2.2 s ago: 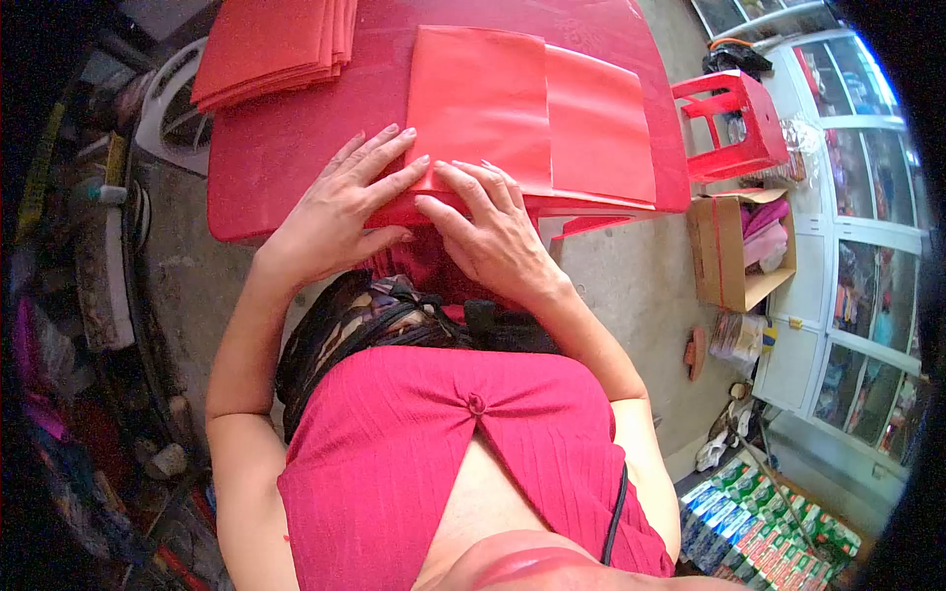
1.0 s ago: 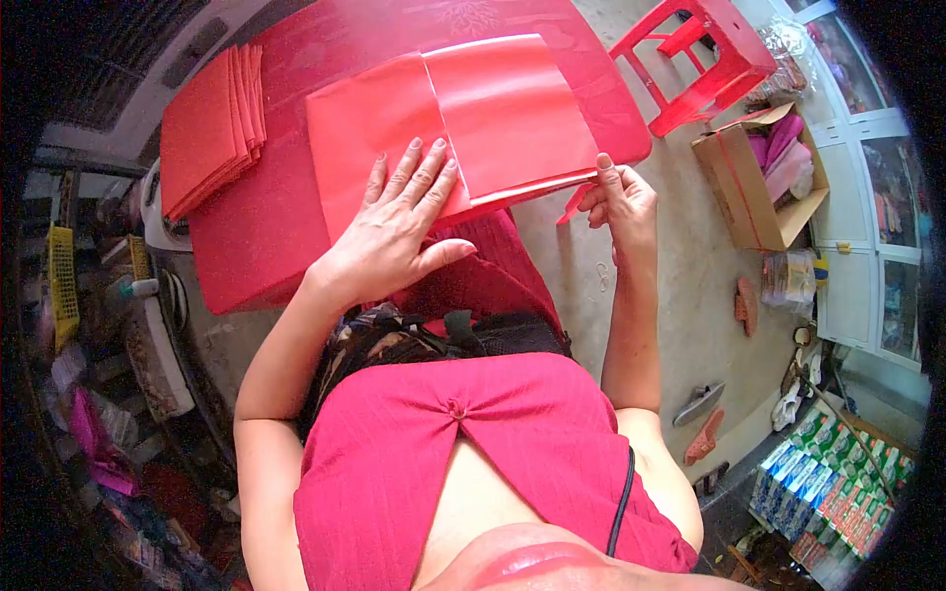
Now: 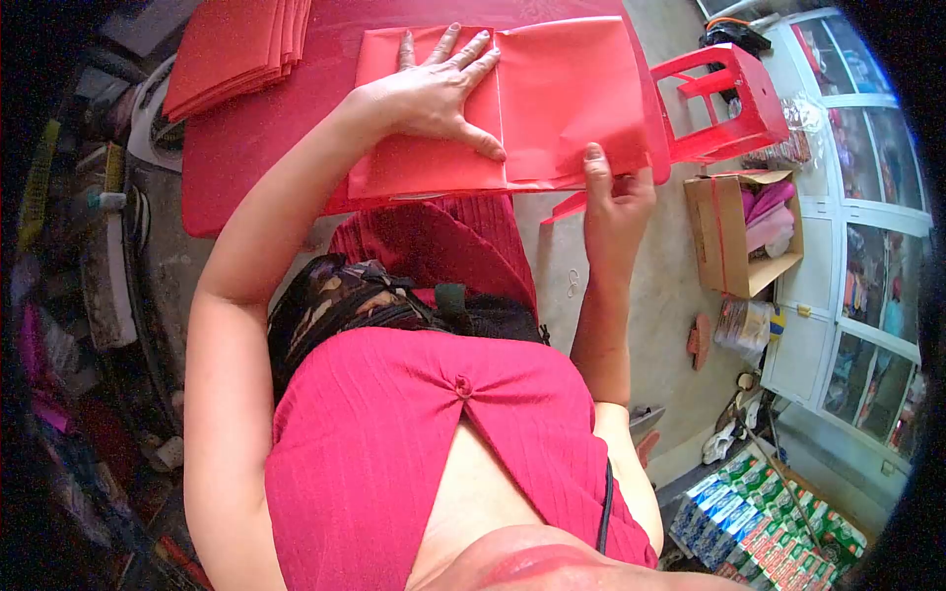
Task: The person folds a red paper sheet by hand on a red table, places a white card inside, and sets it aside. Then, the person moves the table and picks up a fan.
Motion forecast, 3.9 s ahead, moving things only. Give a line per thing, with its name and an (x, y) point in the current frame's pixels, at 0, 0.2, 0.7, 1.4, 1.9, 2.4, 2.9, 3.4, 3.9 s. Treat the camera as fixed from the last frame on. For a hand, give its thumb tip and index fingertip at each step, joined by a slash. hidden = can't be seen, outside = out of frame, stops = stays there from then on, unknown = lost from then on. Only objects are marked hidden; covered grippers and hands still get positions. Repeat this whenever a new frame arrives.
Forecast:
red paper sheet: (500, 109) (495, 111) (505, 96) (508, 104) (505, 103) (506, 100) (474, 108) (441, 97) (438, 104)
left hand: (487, 160)/(488, 49) (487, 160)/(489, 47) (513, 140)/(491, 37) (507, 149)/(490, 36) (487, 44)/(490, 42) (482, 37)/(491, 35) (477, 31)/(485, 23) outside (389, 92)/(390, 50)
right hand: (585, 146)/(597, 131) (530, 150)/(573, 116) (572, 114)/(585, 89) (530, 146)/(574, 112) (520, 163)/(571, 121) (529, 169)/(557, 137) (533, 175)/(517, 131) (527, 172)/(500, 142) (484, 190)/(458, 156)

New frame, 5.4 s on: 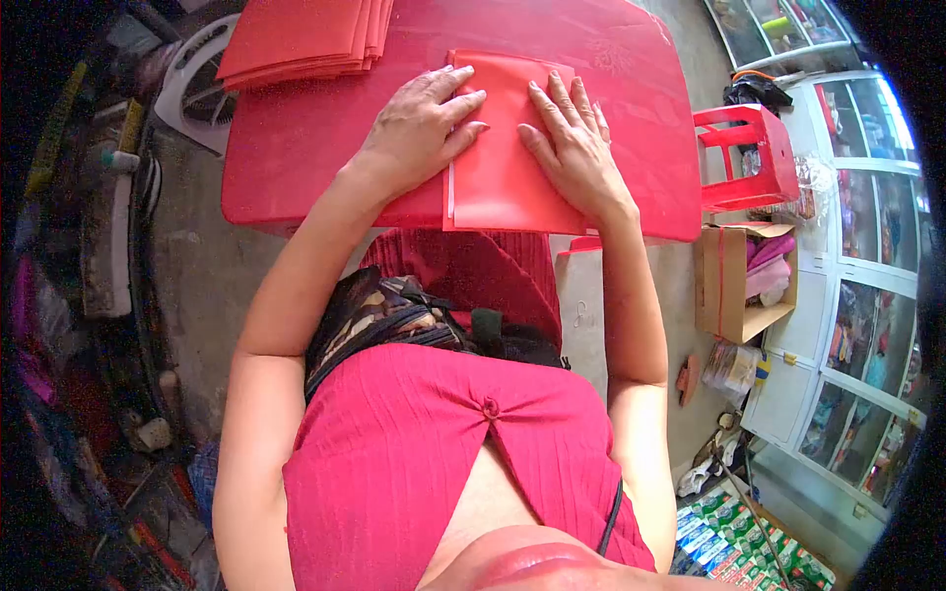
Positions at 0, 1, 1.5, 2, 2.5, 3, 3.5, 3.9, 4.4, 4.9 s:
red paper sheet: (510, 145) (511, 147) (503, 151) (500, 152) (504, 150) (512, 146) (512, 145) (512, 144) (528, 145) (525, 180)
left hand: (476, 124)/(481, 89) (472, 125)/(477, 94) (573, 145)/(578, 103) (558, 127)/(569, 95) (567, 133)/(572, 88) (584, 162)/(570, 90) (582, 159)/(567, 88) (584, 161)/(577, 85) (503, 154)/(519, 106) (472, 146)/(476, 89)
right hand: (520, 131)/(535, 85) (540, 169)/(567, 124) (537, 164)/(561, 121) (548, 172)/(556, 142) (548, 185)/(569, 152) (557, 220)/(578, 185) (565, 255)/(571, 218) (575, 244)/(572, 224) (598, 226)/(601, 210) (640, 250)/(645, 239)

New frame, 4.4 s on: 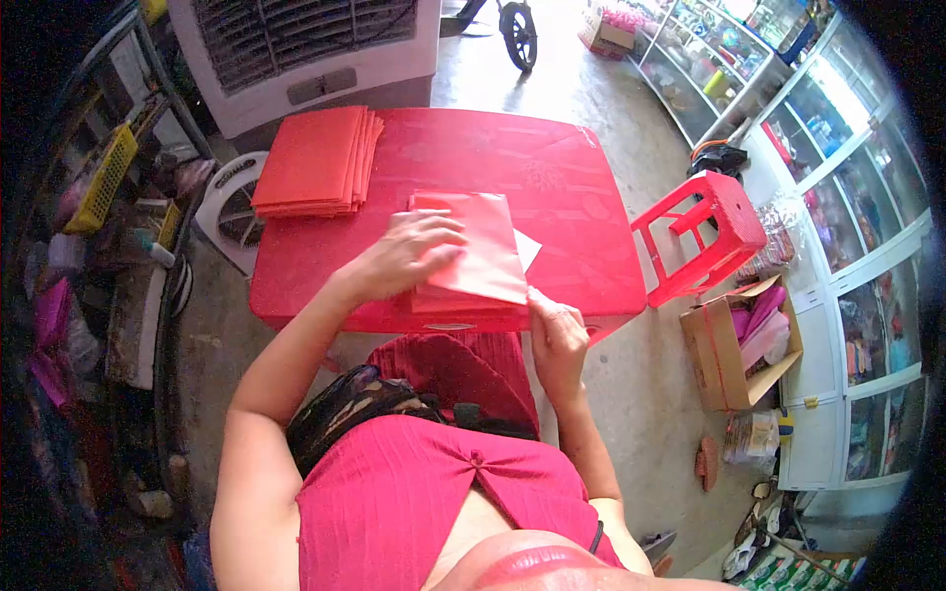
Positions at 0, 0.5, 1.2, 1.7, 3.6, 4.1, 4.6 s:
red paper sheet: (469, 254) (470, 276) (284, 137) (314, 155) hidden hidden hidden
red plastic table: (448, 210) (448, 210) (448, 210) (448, 210) (414, 217) (422, 201) (428, 188)
left hand: (450, 263)/(462, 227) (426, 259)/(422, 216) (248, 134)/(234, 118) (282, 158)/(252, 141) (286, 213)/(286, 213) unknown
right hand: (535, 309)/(532, 294) (557, 311)/(551, 298) (566, 264)/(564, 253) (565, 265)/(563, 254) (510, 235)/(517, 217) unknown

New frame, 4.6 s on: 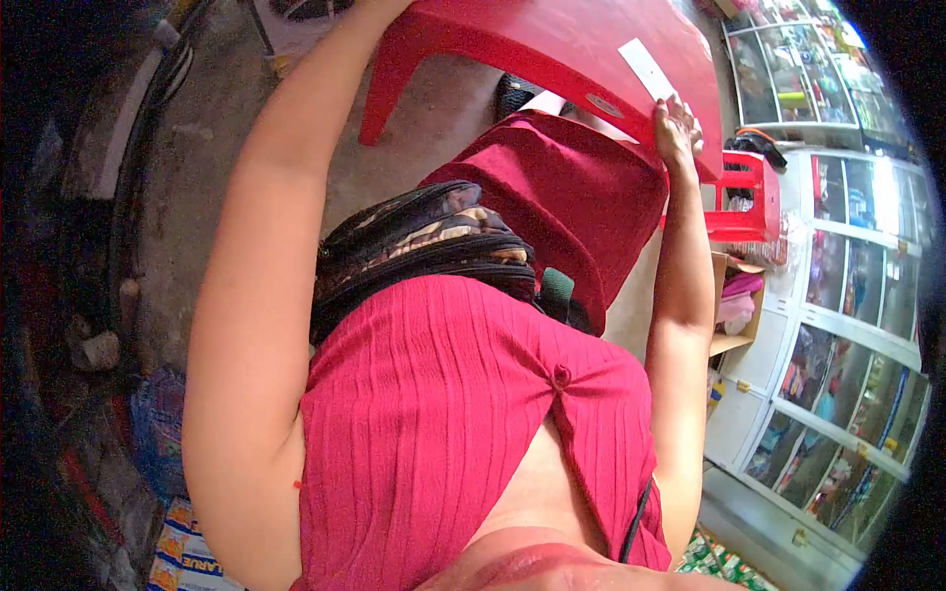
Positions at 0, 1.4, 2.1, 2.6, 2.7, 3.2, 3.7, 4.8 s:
red plastic table: (576, 33) (605, 44) (579, 18) stops
white box fan: (303, 15) (303, 15) (303, 15) (303, 15) (303, 15) (303, 15) (303, 15) outside
right hand: (657, 101)/(674, 93) (661, 104)/(677, 98) (668, 107)/(677, 98) (654, 109)/(671, 97) (653, 110)/(669, 95) (651, 111)/(662, 95) (657, 113)/(665, 97) (507, 38)/(521, 1)

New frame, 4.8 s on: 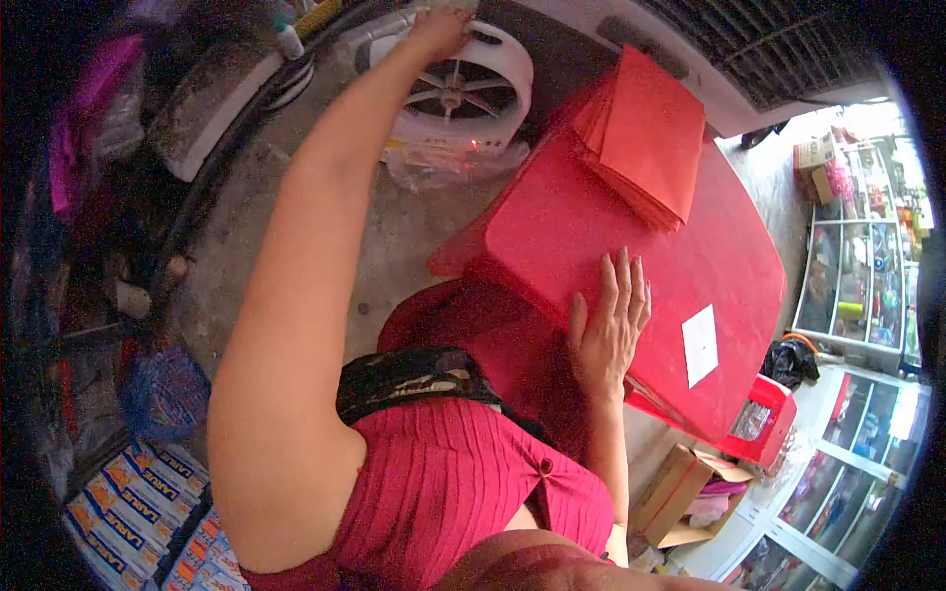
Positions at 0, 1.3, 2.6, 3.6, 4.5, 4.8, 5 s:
white box fan: (455, 92) (442, 100) (416, 116) (423, 111) (387, 113) (391, 130) (393, 139)
plastic bag of yellow paper: (443, 160) (431, 158) (356, 281) (356, 281) (356, 281) (356, 281) (347, 284)
left hand: (468, 27)/(463, 8) (390, 152)/(379, 153) (345, 214)/(341, 189) (404, 76)/(415, 50) (353, 72)/(366, 48) unknown
right hand: (578, 294)/(609, 257) (459, 41)/(464, 32) (413, 74)/(420, 54) (457, 41)/(460, 27) (382, 29)/outside unknown

